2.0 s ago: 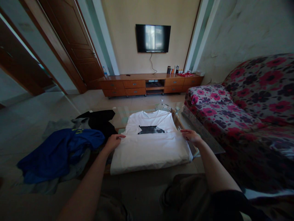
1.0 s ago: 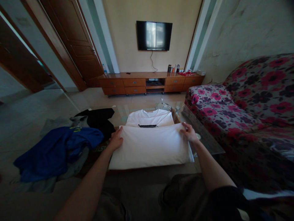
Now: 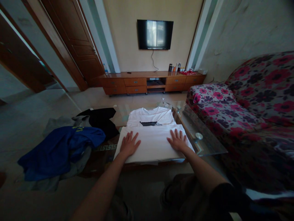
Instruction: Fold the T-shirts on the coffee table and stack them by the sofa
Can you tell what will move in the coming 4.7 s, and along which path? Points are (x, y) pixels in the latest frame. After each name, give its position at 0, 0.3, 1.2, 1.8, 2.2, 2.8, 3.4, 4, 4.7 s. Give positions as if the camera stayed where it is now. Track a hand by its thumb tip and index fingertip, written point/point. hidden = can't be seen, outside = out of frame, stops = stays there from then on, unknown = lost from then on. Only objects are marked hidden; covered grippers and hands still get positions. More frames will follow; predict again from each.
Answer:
left hand: (140, 142)/(138, 134) (139, 138)/(140, 133) (152, 163)/(152, 148) (141, 169)/(145, 151) (130, 172)/(126, 153) (149, 144)/(148, 137) (132, 145)/(127, 137) (133, 136)/(128, 128) (133, 136)/(127, 129)
right hand: (168, 138)/(172, 131) (167, 138)/(171, 131) (154, 161)/(154, 147) (165, 163)/(166, 147) (180, 161)/(183, 145) (150, 145)/(151, 136) (175, 138)/(178, 131) (171, 130)/(175, 124) (172, 130)/(176, 124)

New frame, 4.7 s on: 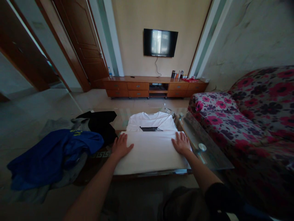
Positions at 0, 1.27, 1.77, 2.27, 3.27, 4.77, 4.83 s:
white T-shirt with black print: (151, 144) (150, 147) (149, 147) (152, 144) (154, 152) stops
left hand: (132, 144)/(127, 135) (133, 121)/(132, 117) (133, 118)/(133, 115) (132, 115)/(131, 112) (133, 152)/(133, 145) (134, 170)/(139, 168) (135, 170)/(139, 168)
right hand: (173, 139)/(178, 133) (168, 118)/(172, 116) (167, 114)/(167, 112) (169, 112)/(171, 109) (173, 150)/(173, 147) (178, 166)/(174, 162) (177, 166)/(173, 162)

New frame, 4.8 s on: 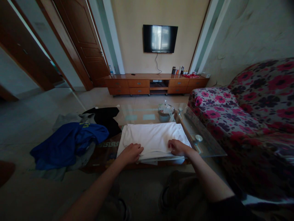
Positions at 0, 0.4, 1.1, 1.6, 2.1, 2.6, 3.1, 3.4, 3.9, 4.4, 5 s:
left hand: (137, 155)/(141, 154) (133, 149)/(133, 149) (128, 145)/(124, 147) (125, 145)/(122, 145) (124, 148)/(121, 147) (139, 135)/(137, 132) (146, 131)/(145, 126) (148, 130)/(148, 125) (140, 131)/(136, 125) (132, 131)/(127, 126) (134, 130)/(133, 125)
right hand: (174, 153)/(170, 149) (178, 145)/(176, 144) (182, 140)/(185, 142) (184, 140)/(186, 141) (183, 142)/(186, 141) (174, 131)/(176, 128) (152, 131)/(155, 125) (149, 129)/(150, 123) (156, 130)/(160, 124) (171, 128)/(175, 123) (174, 126)/(174, 123)

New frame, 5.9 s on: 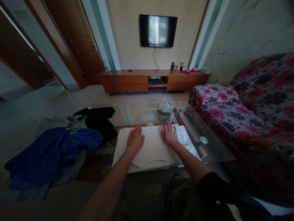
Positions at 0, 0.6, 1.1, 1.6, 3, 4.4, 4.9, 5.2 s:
white T-shirt with black print: (154, 147) (154, 147) (152, 147) (155, 148) (154, 148) (167, 147) (164, 146) (155, 146)
left hand: (144, 136)/(142, 128) (146, 139)/(144, 131) (129, 138)/(126, 131) (140, 150)/(139, 141) (123, 153)/(119, 149) (166, 189)/(167, 190) unknown
right hand: (162, 131)/(164, 125) (162, 136)/(164, 128) (174, 133)/(179, 127) (164, 142)/(169, 134) (165, 148)/(170, 139) (146, 139)/(146, 136) (149, 131)/(150, 126) (155, 132)/(156, 128)

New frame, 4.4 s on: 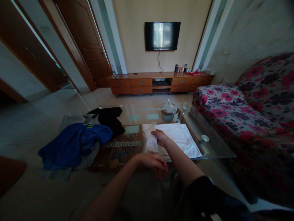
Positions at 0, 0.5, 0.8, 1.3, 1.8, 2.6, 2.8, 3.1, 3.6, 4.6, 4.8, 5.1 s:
white T-shirt with black print: (169, 141) (165, 139) (158, 139) (158, 142) (160, 141) (166, 142) (167, 141) (167, 142) (168, 142) (166, 142) (166, 143) (167, 146)
right hand: (151, 133)/(151, 131) (153, 126)/(154, 122) (159, 127)/(159, 125) (166, 129)/(168, 128) (169, 128)/(167, 122) (179, 132)/(178, 128) (179, 130)/(178, 126) (178, 130)/(180, 127) unknown

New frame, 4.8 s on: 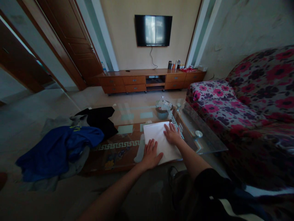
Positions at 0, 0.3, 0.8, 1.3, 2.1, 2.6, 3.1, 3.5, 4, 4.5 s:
white T-shirt with black print: (160, 142) (162, 144) (164, 145) (162, 141) (154, 136) (154, 137) (154, 136) (154, 137) (153, 137) (150, 143)
left hand: (162, 154)/(159, 144) (156, 150)/(161, 148) (143, 149)/(150, 141) (140, 142)/(141, 141) (130, 146)/(130, 147) stops
right hand: (165, 131)/(166, 125) (164, 132)/(171, 126) (151, 149)/(155, 133) (158, 165)/(146, 145) (163, 157)/(155, 142) (162, 157)/(155, 142) (162, 157)/(155, 142) (162, 157)/(155, 141) (162, 158)/(155, 141) (156, 155)/(154, 145)

